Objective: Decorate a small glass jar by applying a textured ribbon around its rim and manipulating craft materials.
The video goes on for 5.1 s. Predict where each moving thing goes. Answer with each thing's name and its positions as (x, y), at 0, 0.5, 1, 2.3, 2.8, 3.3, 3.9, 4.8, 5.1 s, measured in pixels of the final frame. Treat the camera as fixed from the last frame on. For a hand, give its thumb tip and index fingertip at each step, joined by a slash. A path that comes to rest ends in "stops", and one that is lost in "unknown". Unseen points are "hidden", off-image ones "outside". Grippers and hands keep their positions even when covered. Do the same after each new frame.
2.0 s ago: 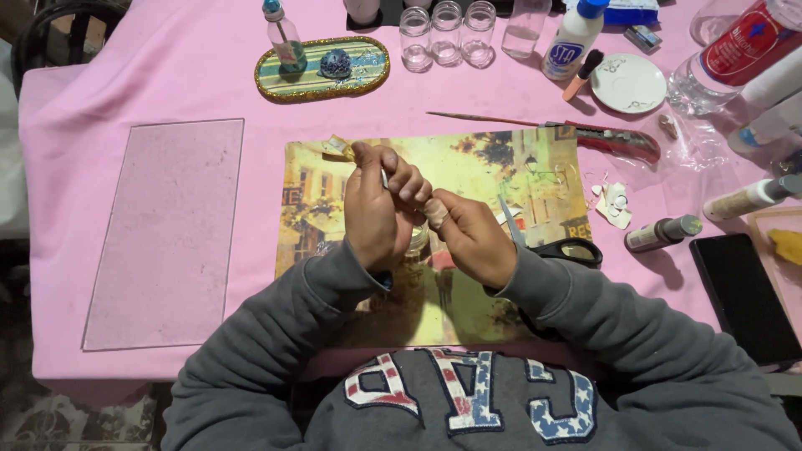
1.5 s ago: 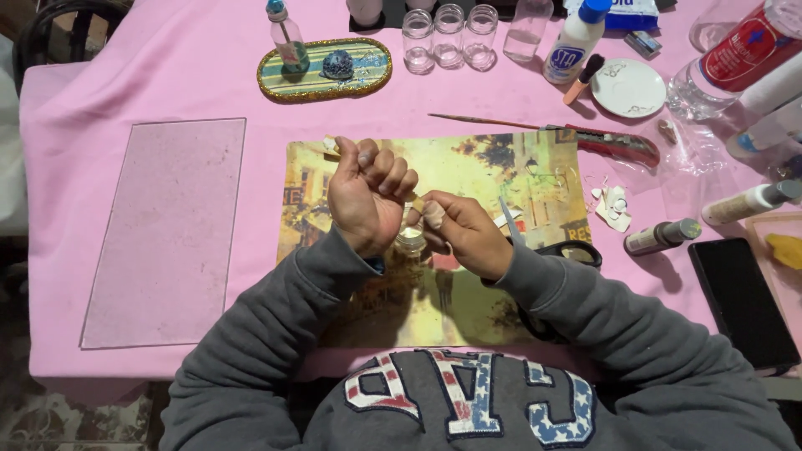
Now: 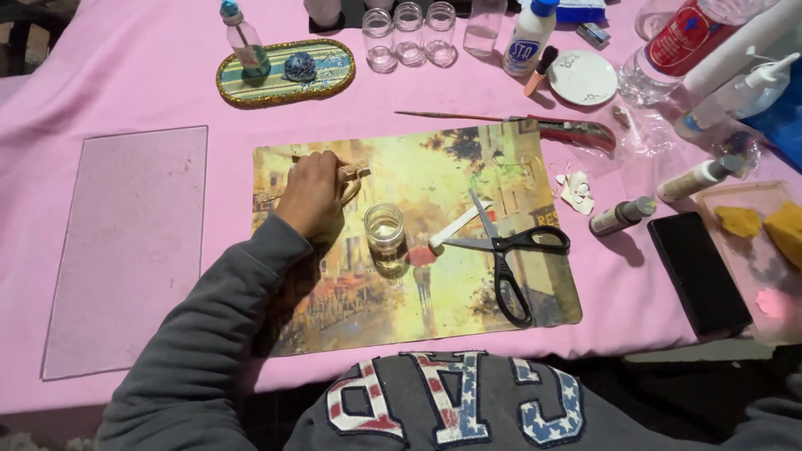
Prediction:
blue plastic bag of ribbons: (777, 119) hidden hidden hidden hidden hidden (367, 319) (287, 254) (267, 231)
left hand: (345, 177)/(334, 172) (351, 202)/(342, 186) (347, 206)/(338, 192) (347, 212)/(342, 198) (348, 214)/(343, 199) (353, 210)/(350, 193) (353, 289)/(356, 255) (307, 215)/(361, 176) (330, 223)/(338, 178)

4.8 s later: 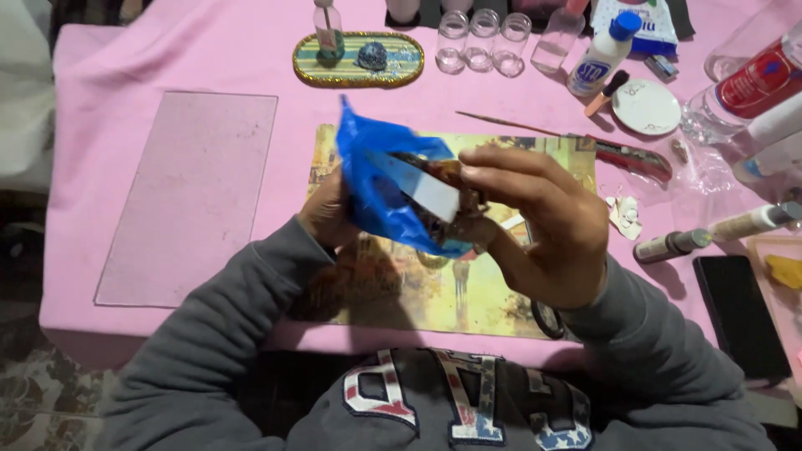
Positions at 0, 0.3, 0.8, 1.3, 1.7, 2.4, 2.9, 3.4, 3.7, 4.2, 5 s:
blue plastic bag of ribbons: (399, 188) (363, 168) (383, 169) (385, 163) (379, 165) (376, 163) (377, 188) (390, 182) (395, 186) (392, 209) (394, 219)
long gold textured ribbon: hidden hidden (443, 197) (454, 188) (467, 179) (468, 183) (484, 179) (505, 170) (540, 187) (587, 155) (595, 163)
left hand: (382, 175)/(432, 150) (393, 190)/(405, 151) (354, 170)/(394, 156) (403, 206)/(400, 148) (412, 215)/(409, 151) (409, 233)/(411, 153) (408, 249)/(430, 152) (449, 247)/(448, 130) (376, 206)/(425, 155) (402, 189)/(449, 180) (354, 195)/(403, 191)
right hand: (465, 222)/(471, 178) (450, 205)/(440, 182) (458, 195)/(455, 188) (471, 184)/(471, 178) (487, 174)/(485, 165) (490, 177)/(489, 164) (513, 168)/(513, 154) (561, 155)/(571, 149) (601, 193)/(598, 172) (693, 118)/(694, 95) (696, 92)/(717, 69)

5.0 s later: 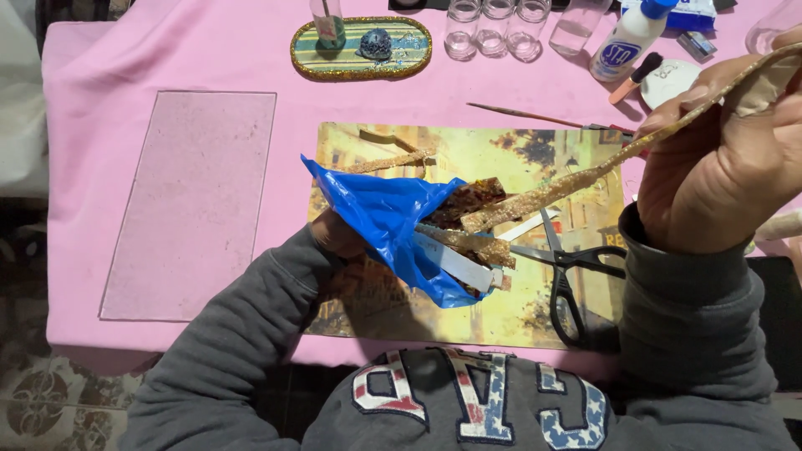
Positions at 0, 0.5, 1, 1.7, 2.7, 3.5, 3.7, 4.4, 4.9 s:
blue plastic bag of ribbons: (399, 228) (371, 167) (288, 166) (284, 172) stops
long gold textured ribbon: (620, 158) (658, 142) (589, 139) (603, 153) (614, 189) hidden hidden (463, 211) (464, 216)
small glass jar with gold trim: (446, 232) (446, 232) (446, 232) (446, 232) (466, 202) (459, 205) (460, 218) (479, 233) (487, 236)
left hand: (357, 196)/(409, 189) (354, 202)/(369, 151) (290, 189)/(280, 163) (271, 192)/(226, 187) (455, 185)/(473, 181) (449, 193)/(457, 178) (439, 195)/(464, 186) (440, 202)/(458, 207) (460, 215)/(466, 226)
right hand: (744, 73)/(772, 46) (801, 69)/(756, 75) (683, 50)/(679, 47) (667, 65)/(656, 54) (650, 85)/(631, 69) (477, 185)/(476, 180) (481, 193)/(469, 190) (463, 205)/(464, 199) (466, 216)/(474, 211)

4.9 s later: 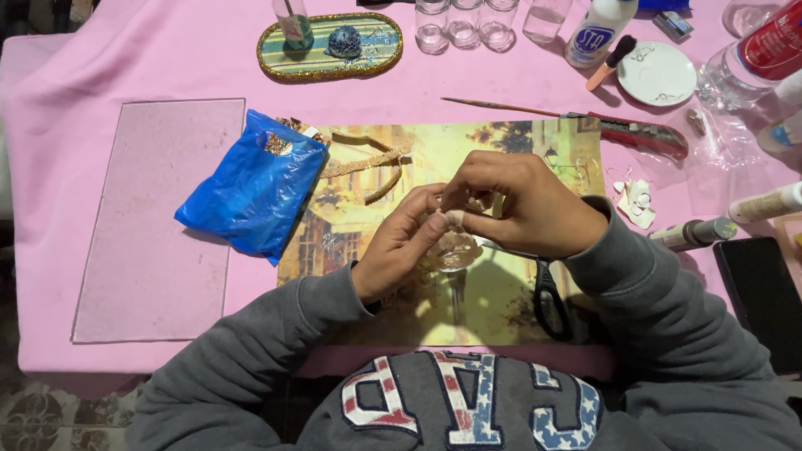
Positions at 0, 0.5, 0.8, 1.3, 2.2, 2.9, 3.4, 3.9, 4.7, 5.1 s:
long gold textured ribbon: (446, 213) (449, 215) (456, 220) (455, 222) (449, 235) (454, 235) (447, 238) (442, 259) (436, 285) (442, 254)
small glass jar with gold trim: (451, 238) (453, 240) (450, 235) (451, 242) (467, 251) (464, 252) (453, 268) (446, 285) (435, 301) (446, 250)
left hand: (442, 212)/(450, 223) (439, 214)/(447, 230) (434, 215)/(441, 231) (436, 223)/(444, 237) (432, 233)/(448, 237) (440, 235)/(444, 243) (418, 233)/(431, 251) (413, 250)/(427, 268) (405, 258)/(443, 240) (412, 220)/(428, 205)
right hand: (447, 213)/(455, 208) (450, 222)/(454, 203) (464, 215)/(466, 214) (461, 209)/(468, 213) (455, 227)/(461, 233) (460, 225)/(458, 228) (471, 240)/(460, 237) (469, 262)/(460, 263) (467, 295)/(458, 289) (463, 261)/(465, 259)

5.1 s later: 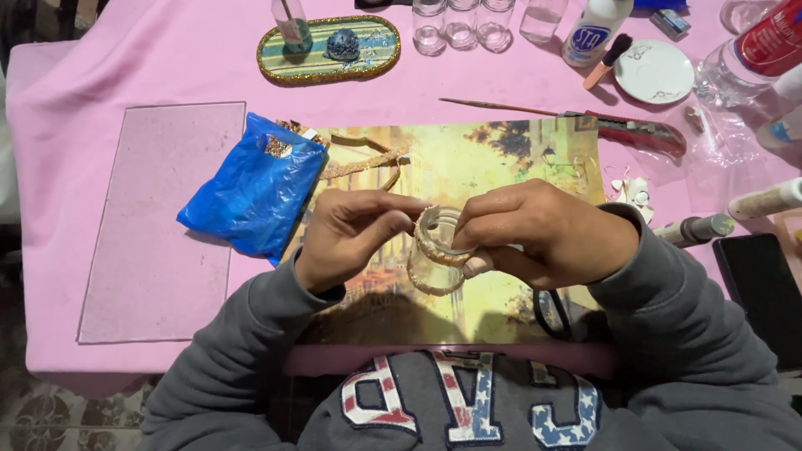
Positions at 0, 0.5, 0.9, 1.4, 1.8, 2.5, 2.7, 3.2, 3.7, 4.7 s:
long gold textured ribbon: (439, 254) (420, 241) (428, 243) (434, 232) (433, 230) (425, 242) (426, 244) (431, 238) (432, 248) (434, 239)
small glass jar with gold trim: (440, 251) (432, 228) (432, 237) (423, 237) (425, 241) (422, 258) (425, 260) (431, 246) (432, 232) (420, 244)
left hand: (409, 220)/(424, 205) (439, 251)/(436, 184) (422, 240)/(438, 198) (409, 224)/(434, 195) (411, 216)/(447, 196) (400, 214)/(457, 214) (399, 216)/(459, 245) (403, 217)/(451, 203) (440, 268)/(447, 185) (431, 247)/(442, 211)
right hand: (459, 261)/(461, 258) (450, 233)/(442, 241) (448, 255)/(439, 221) (457, 236)/(457, 223) (444, 230)/(455, 223) (438, 246)/(436, 237) (440, 250)/(438, 245) (447, 239)/(442, 230) (443, 246)/(440, 237) (449, 232)/(445, 219)

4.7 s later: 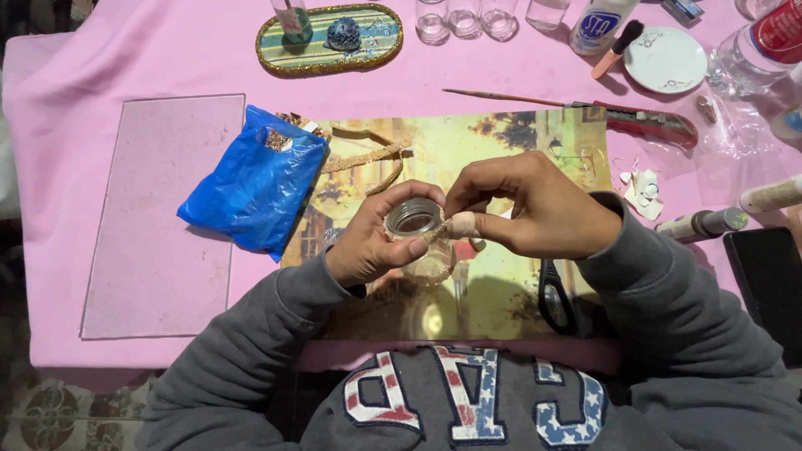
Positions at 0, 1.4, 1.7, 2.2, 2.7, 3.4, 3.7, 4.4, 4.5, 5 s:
long gold textured ribbon: (435, 234) (433, 227) (431, 224) (436, 218) (432, 259) (429, 255) (433, 251) (438, 217) (439, 218) (487, 204)
small glass jar with gold trim: (421, 239) (425, 242) (424, 241) (417, 223) (411, 258) (417, 263) (417, 246) (416, 211) (416, 215) (421, 230)
left hand: (432, 243)/(444, 206) (429, 235)/(451, 204) (427, 230)/(448, 200) (433, 230)/(438, 186) (399, 259)/(439, 227) (410, 256)/(451, 228) (423, 258)/(446, 215) (440, 226)/(424, 171) (438, 227)/(420, 167) (426, 193)/(436, 193)
right hand: (450, 228)/(447, 214) (440, 214)/(445, 204) (438, 212)/(443, 202) (445, 209)/(444, 209) (471, 285)/(432, 260) (453, 253)/(441, 246) (451, 260)/(464, 252) (447, 214)/(447, 211) (449, 213)/(449, 210) (504, 192)/(499, 188)

